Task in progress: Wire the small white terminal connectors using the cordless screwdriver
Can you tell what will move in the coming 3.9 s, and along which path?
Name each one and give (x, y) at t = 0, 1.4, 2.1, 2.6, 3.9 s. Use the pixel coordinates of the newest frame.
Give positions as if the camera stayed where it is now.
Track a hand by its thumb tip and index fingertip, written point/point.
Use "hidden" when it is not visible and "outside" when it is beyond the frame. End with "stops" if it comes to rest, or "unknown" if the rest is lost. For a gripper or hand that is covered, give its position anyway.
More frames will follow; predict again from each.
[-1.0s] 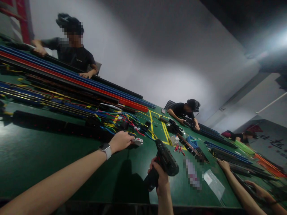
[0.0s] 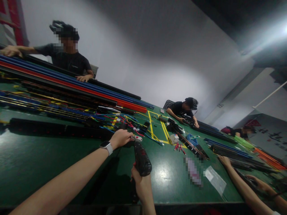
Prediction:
small white terminal connector with red switch: (137, 138) (144, 140) stops
left hand: (133, 139)/(131, 137) (140, 140)/(138, 138) stops
right hand: (133, 167)/(134, 164) (141, 164)/(139, 163) stops

